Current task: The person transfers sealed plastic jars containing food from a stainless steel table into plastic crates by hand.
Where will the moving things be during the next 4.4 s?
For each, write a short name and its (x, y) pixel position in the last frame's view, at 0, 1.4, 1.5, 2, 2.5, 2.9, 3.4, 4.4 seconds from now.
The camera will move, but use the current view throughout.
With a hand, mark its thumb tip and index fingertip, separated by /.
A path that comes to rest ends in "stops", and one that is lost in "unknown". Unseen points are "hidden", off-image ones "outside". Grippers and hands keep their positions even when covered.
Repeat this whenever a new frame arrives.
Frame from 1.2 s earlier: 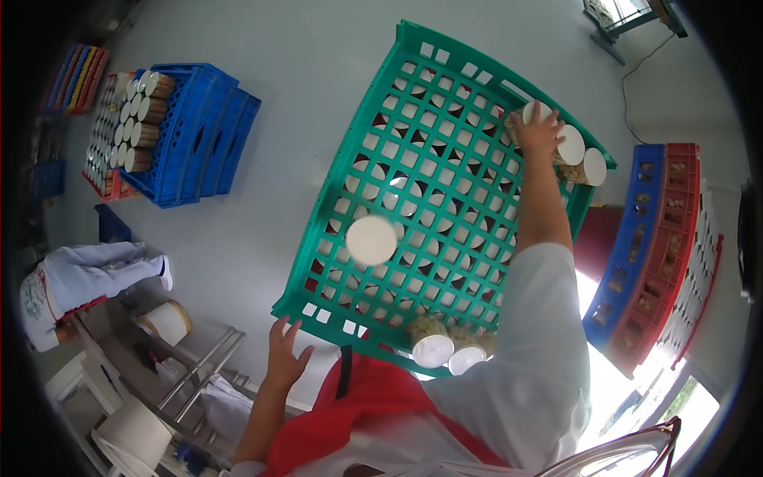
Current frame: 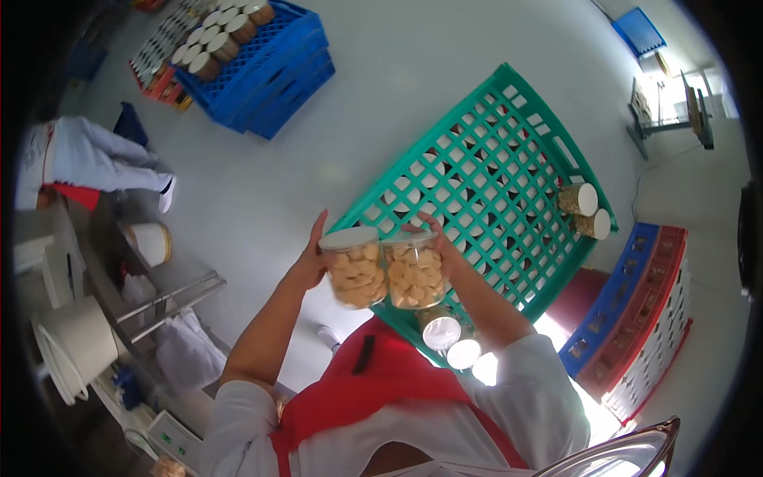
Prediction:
white-lidded clear jar of biscuits: (354, 267) outside stops
white-lidded clear jar of biscuits: (414, 270) outside stops
white-lidded clear jar of biscuits: (578, 199) (578, 199) (578, 199) (578, 199) (583, 198) (473, 216) (424, 232) outside
white-lidded clear jar of biscuits: (593, 223) (593, 223) (593, 223) (593, 223) (593, 223) (599, 223) (528, 226) outside
left hand: (335, 259)/(337, 215) outside outside (261, 391)/(244, 372) (313, 326)/(316, 305) (344, 297)/(347, 270) (426, 252)/(445, 222) outside
right hand: (439, 240)/(418, 214) outside outside (508, 190)/(524, 177) (568, 197)/(586, 195) (576, 208)/(592, 203) (523, 235)/(540, 222) outside

